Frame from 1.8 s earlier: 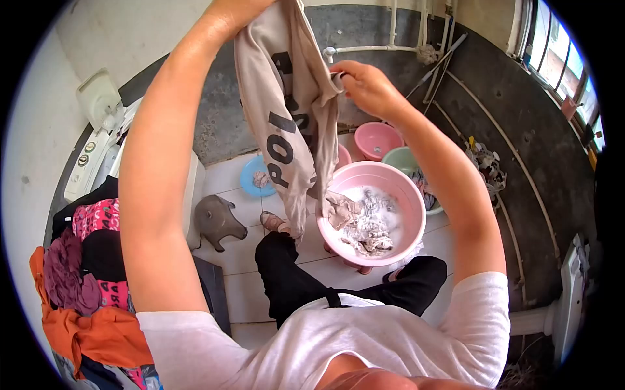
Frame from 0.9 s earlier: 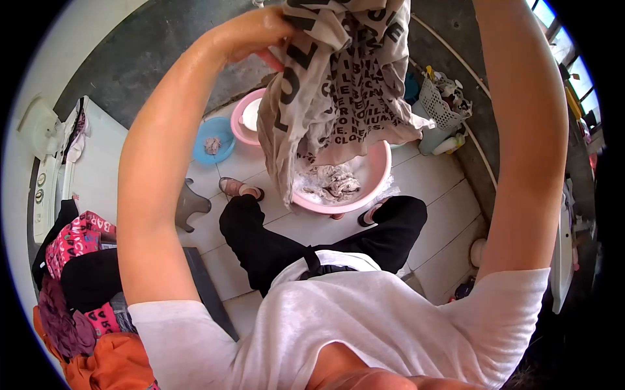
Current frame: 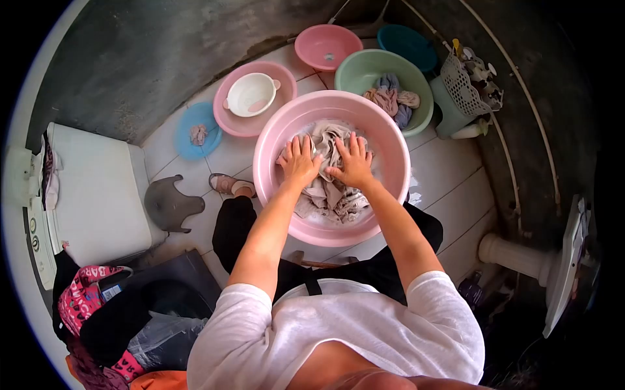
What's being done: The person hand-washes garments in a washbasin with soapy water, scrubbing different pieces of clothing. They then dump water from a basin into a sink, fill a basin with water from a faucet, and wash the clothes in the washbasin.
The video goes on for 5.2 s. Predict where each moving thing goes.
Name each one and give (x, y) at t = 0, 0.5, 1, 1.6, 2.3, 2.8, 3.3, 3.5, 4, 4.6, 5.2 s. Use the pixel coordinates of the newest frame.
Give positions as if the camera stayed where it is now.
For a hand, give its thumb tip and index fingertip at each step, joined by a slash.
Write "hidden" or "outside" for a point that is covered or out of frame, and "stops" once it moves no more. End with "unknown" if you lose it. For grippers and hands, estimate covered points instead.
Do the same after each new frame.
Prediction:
beige shirt with black lettering: (328, 161) (330, 190) (325, 186) (328, 215) stops
orange shirt: (156, 381) (156, 381) (156, 381) (156, 381) (139, 388) (79, 259) (228, 182) (298, 125) (284, 91) (178, 128) (227, 188)
wet light grey garment: (338, 139) (338, 139) (338, 139) (321, 159) (331, 125) stops
left hand: (320, 158)/(305, 137) (324, 168)/(314, 158) (329, 150)/(325, 154) (309, 204)/(304, 192) unknown
right hand: (329, 170)/(337, 140) (325, 174)/(335, 167) (333, 155)/(337, 152) (348, 180)/(348, 164) (333, 148)/(330, 137) (157, 364)/(134, 344) (120, 345)/(94, 268) (232, 182)/(191, 87) (459, 85)/(437, 76) (232, 228)/(213, 152) (284, 364)/(245, 299)

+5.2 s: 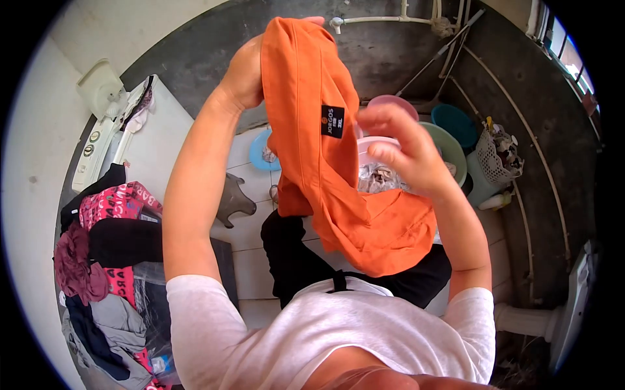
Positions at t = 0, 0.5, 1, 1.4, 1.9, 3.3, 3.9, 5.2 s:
orange shirt: (322, 156) (362, 175) (374, 174) (357, 160) (382, 153) (360, 210) (369, 198) (384, 201)
left hand: (292, 31)/(318, 33) (337, 118)/(360, 111) (310, 161)/(320, 158) (304, 88)/(321, 86) (385, 98)/(379, 60) (363, 204)/(364, 187) (338, 193)/(336, 194) (344, 165)/(349, 169)
right hand: (374, 155)/(369, 123) (418, 98)/(408, 111) (480, 84)/(472, 86) (437, 120)/(436, 94) (462, 8)/(450, 0) (379, 212)/(384, 198) (386, 204)/(395, 179) (439, 185)/(443, 185)

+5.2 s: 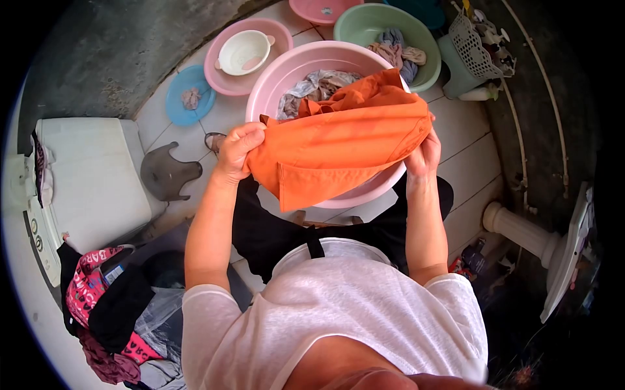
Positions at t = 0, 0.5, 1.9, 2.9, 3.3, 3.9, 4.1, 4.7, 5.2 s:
beige shirt with black lettering: (317, 93) (317, 93) (317, 93) (317, 93) (317, 93) (317, 93) (325, 95) (330, 87) hidden
orange shirt: (342, 141) (327, 132) (370, 111) (370, 111) (357, 121) (371, 106) (353, 116) (358, 114) (280, 141)
navy drawstring garment: outside outside (246, 360) (324, 155) (326, 148) (335, 162) (335, 162) (335, 151) (356, 190)
wet light grey garment: (303, 90) (303, 90) (303, 90) (303, 90) (303, 90) (303, 90) (324, 84) (327, 106) (329, 127)
left hand: (262, 130)/(273, 131) (253, 187)/(249, 177) (249, 332)/(235, 321) (325, 143)/(310, 120) (321, 133)/(309, 114) (314, 103)/(295, 78) (319, 117)/(296, 93) (320, 104)/(311, 88) (321, 171)/(326, 167)
right hand: (424, 116)/(432, 118) (331, 158)/(322, 154) (245, 277)/(224, 256) (348, 155)/(340, 125) (340, 141)/(346, 123) (346, 110)/(344, 74) (340, 126)/(346, 85) (348, 107)/(354, 88) (351, 183)/(357, 171)

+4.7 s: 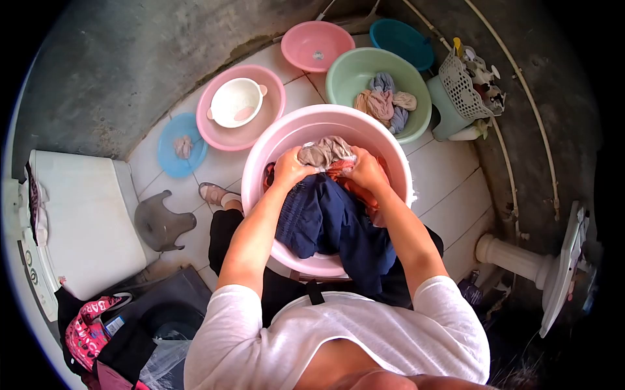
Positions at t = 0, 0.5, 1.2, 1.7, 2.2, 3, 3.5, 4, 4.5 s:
beige shirt with black lettering: (325, 153) hidden hidden (348, 162) (332, 186) (323, 191) (323, 191) (323, 191) hidden
orange shirt: (353, 180) (277, 207) (286, 190) (286, 190) (286, 190) (286, 190) (286, 190) hidden hidden
navy drawstring garment: (332, 224) (353, 259) (344, 229) (344, 229) (344, 229) (344, 229) (344, 229) (344, 229) hidden
wet light grey garment: (322, 169) (325, 192) (321, 179) (326, 192) (324, 212) (324, 198) (324, 198) (324, 198) hidden
left hand: (315, 170)/(306, 152) (318, 237)/(323, 234) (306, 178)/(280, 162) (306, 186)/(308, 164) (323, 207)/(314, 203) (314, 187)/(309, 186) (305, 200)/(299, 174) (56, 263)/(48, 255) (53, 283)/(56, 285)
right hand: (344, 172)/(349, 152) (347, 246)/(352, 233) (342, 178)/(364, 160) (354, 174)/(349, 165) (333, 216)/(349, 204) (350, 177)/(356, 173) (347, 183)/(343, 169) (95, 155)/(103, 148) (32, 239)/(31, 233)

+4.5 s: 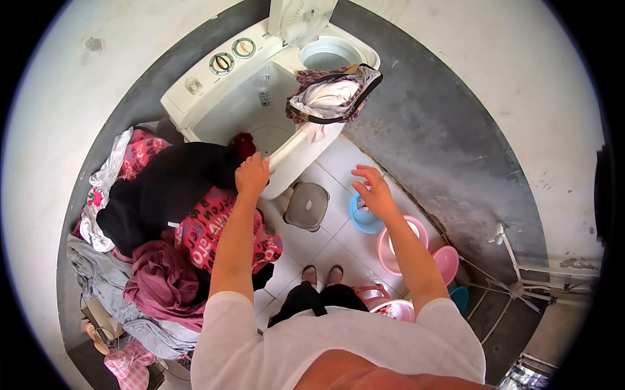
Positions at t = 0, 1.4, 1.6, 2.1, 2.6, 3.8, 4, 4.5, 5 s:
red garment: (242, 146) (242, 146) (242, 146) (242, 146) (248, 149) (256, 131) (253, 135) (262, 114) (210, 71)
cream white garment: (329, 99) (276, 69) (265, 47) (324, 105) (337, 116) (326, 111) (321, 108) (320, 100) (326, 96)
brown patterned shorts: (350, 102) (414, 132) (399, 107) hidden hidden hidden (348, 95) (349, 95) hidden
round white slotted spinner cover: hidden hidden hidden (270, 147) (270, 147) (266, 123) (259, 140) hidden hidden
left hand: (267, 160)/(260, 158) (252, 55)/(262, 55) (247, 53)/(260, 50) (253, 126)/(249, 129) (249, 152)/(231, 151) (250, 126)/(252, 127) (245, 138)/(246, 140) (230, 105)/(231, 113) (107, 90)/(115, 100)
right hand: (356, 185)/(357, 172) (424, 103)/(426, 109) (411, 88)/(406, 85) (328, 98)/(329, 85) (336, 104)/(334, 93) (326, 102)/(327, 91) (321, 102)/(327, 95) (322, 100)/(328, 93) (329, 72)/(327, 68)

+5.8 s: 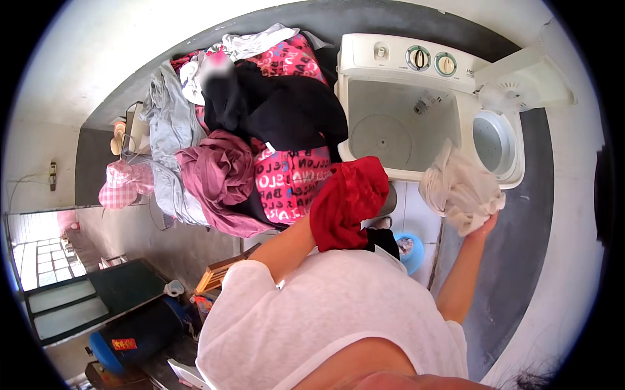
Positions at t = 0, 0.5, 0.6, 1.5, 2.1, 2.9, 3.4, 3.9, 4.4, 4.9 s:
red garment: (349, 200) (335, 206) (348, 220) outside (307, 383) stops
cream white garment: (459, 190) (401, 253) (393, 269) outside outside outside outside outside outside outside
brown patterned shorts: hidden hidden hidden hidden hidden outside outside (303, 365) (308, 352) (308, 352)
left hand: (341, 165)/(357, 169) (337, 171)/(362, 185) (352, 186)/(377, 203) (342, 389)/(347, 389) outside outside outside outside outside outside
right hand: (492, 201)/(486, 188) (422, 279)/(428, 267) (408, 287)/(417, 274) outside outside outside outside outside outside outside

